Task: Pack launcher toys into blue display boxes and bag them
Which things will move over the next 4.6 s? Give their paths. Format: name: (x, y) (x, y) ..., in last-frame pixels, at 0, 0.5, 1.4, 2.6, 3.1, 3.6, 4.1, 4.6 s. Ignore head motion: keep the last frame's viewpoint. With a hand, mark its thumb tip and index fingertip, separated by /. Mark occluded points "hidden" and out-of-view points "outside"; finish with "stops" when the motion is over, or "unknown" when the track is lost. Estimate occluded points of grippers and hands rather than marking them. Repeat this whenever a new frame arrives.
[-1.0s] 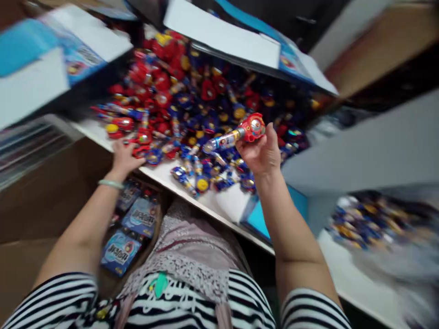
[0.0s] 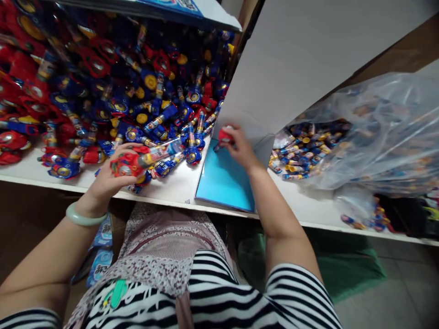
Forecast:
red launcher toy: (137, 160) (191, 162) (237, 156) (228, 157) stops
red launcher toy: (127, 166) (184, 158) (183, 167) (222, 176) stops
blue launcher toy: hidden hidden (196, 151) (194, 144) (205, 138) (276, 121) (259, 144) (250, 144)
left hand: (143, 171)/(146, 154) (197, 160)/(191, 153) (187, 173)/(189, 157) (190, 145)/(191, 138) (191, 148)/(205, 146) (222, 128)/(225, 126) (199, 134)/(212, 133) (194, 115)/(186, 106)
right hand: (222, 142)/(219, 128) (196, 172)/(189, 143) (224, 161)/(242, 146) (220, 187)/(228, 162) (200, 140)/(196, 137) (252, 132)/(289, 104) (251, 151)/(259, 136) (253, 149)/(262, 130)

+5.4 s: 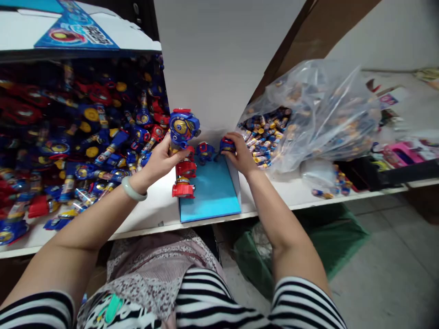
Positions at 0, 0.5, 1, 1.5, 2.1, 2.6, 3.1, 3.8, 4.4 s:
blue launcher toy: (182, 128) (193, 130) (248, 149) (234, 163) (225, 164) (225, 162) stops
blue launcher toy: hidden hidden hidden (173, 120) (173, 114) (201, 148) (220, 176) (208, 167) (206, 167)
blue launcher toy: hidden hidden hidden hidden hidden hidden (142, 169) (144, 177) (158, 175)
left hand: (188, 149)/(185, 143) (195, 153)/(191, 144) (173, 128)/(172, 128) (168, 146)/(172, 142) (169, 135)/(166, 133) (183, 170)/(181, 163) (149, 175)/(146, 169) (141, 184)/(149, 176) (140, 161)/(135, 145)
right hand: (223, 152)/(224, 136) (222, 154)/(219, 142) (228, 161)/(245, 134) (230, 170)/(230, 152) (222, 172)/(221, 151) (177, 162)/(208, 123) (211, 181)/(224, 163) (203, 173)/(204, 158) (150, 204)/(175, 168)

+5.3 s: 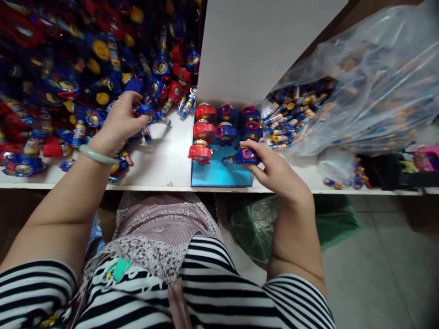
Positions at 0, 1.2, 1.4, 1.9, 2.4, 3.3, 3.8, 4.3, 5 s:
blue launcher toy: (247, 156) (229, 153) (230, 151) stops
blue launcher toy: (139, 102) (181, 162) (189, 161) (246, 171) (249, 169) (237, 172) stops
red launcher toy: (174, 94) (174, 94) (174, 94) (174, 94) (174, 93) (212, 176) (200, 174) (206, 179) (206, 179)
red launcher toy: hidden hidden hidden hidden hidden hidden (163, 69) (177, 50) (326, 29)
left hand: (150, 118)/(144, 102) (179, 168)/(184, 155) (191, 165)/(195, 155) (175, 107)/(170, 102) (173, 112)/(169, 107) (197, 151)/(198, 147) (191, 138)/(200, 127) (185, 74)/(188, 70) (185, 75)/(186, 67)
right hand: (246, 163)/(238, 143) (229, 160)/(218, 143) (226, 162)/(225, 136) (233, 181)/(253, 161) (233, 180)/(255, 162) (208, 184)/(211, 166) (201, 182)/(198, 159) (248, 158)/(244, 144) (284, 70)/(351, 6)

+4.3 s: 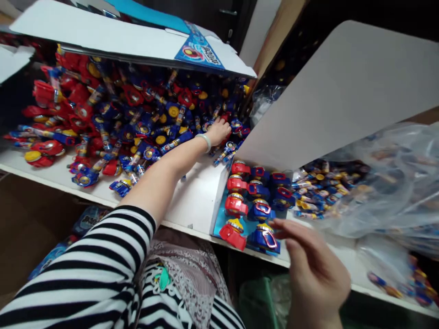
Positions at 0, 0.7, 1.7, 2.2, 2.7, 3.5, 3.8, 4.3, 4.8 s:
red launcher toy: (224, 119) (366, 176) (307, 221) (305, 232) (298, 234) (283, 227) (282, 225) stops
red launcher toy: hidden (228, 134) (193, 140) hidden hidden (253, 209) (319, 265) (290, 251) (296, 252)
left hand: (224, 134)/(227, 131) (227, 138)/(228, 132) (192, 144)/(184, 134) unknown
right hand: (283, 237)/(282, 224) (325, 178)/(381, 155) (283, 222)/(303, 207) (295, 236)/(302, 224) (292, 238)/(294, 228) (284, 237)/(287, 219) (307, 281)/(352, 237) (278, 258)/(301, 245) (279, 257)/(305, 246)

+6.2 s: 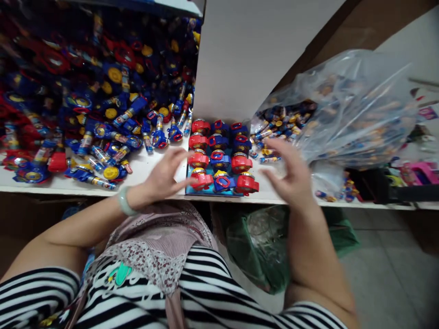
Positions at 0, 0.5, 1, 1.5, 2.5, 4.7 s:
blue display box: (219, 161) (219, 161) (226, 155) (224, 156) (220, 153) (193, 153)
left hand: (196, 169)/(192, 146) (216, 43)/(221, 78) unknown
right hand: (258, 162)/(260, 141) (316, 71)/(281, 85) (261, 152)/(260, 131) (259, 166)/(254, 144) (248, 174)/(242, 156) (238, 167)/(233, 164)

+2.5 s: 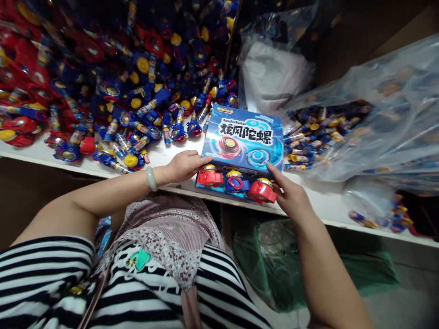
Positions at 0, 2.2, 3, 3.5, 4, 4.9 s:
blue display box: (240, 154) (211, 151) (223, 159) stops
clear plastic bag: hidden hidden (277, 78) (273, 74) (205, 100) (190, 101)
left hand: (204, 161)/(212, 154) (160, 133)/(173, 135) (161, 133)/(165, 133) (179, 92)/(179, 98) (187, 114)/(194, 106) (181, 69)/(188, 74)
right hand: (269, 181)/(265, 160) (258, 171)/(252, 168) (276, 99)/(274, 104) (298, 20)/(290, 22) (197, 151)/(198, 155) (206, 111)/(230, 54)

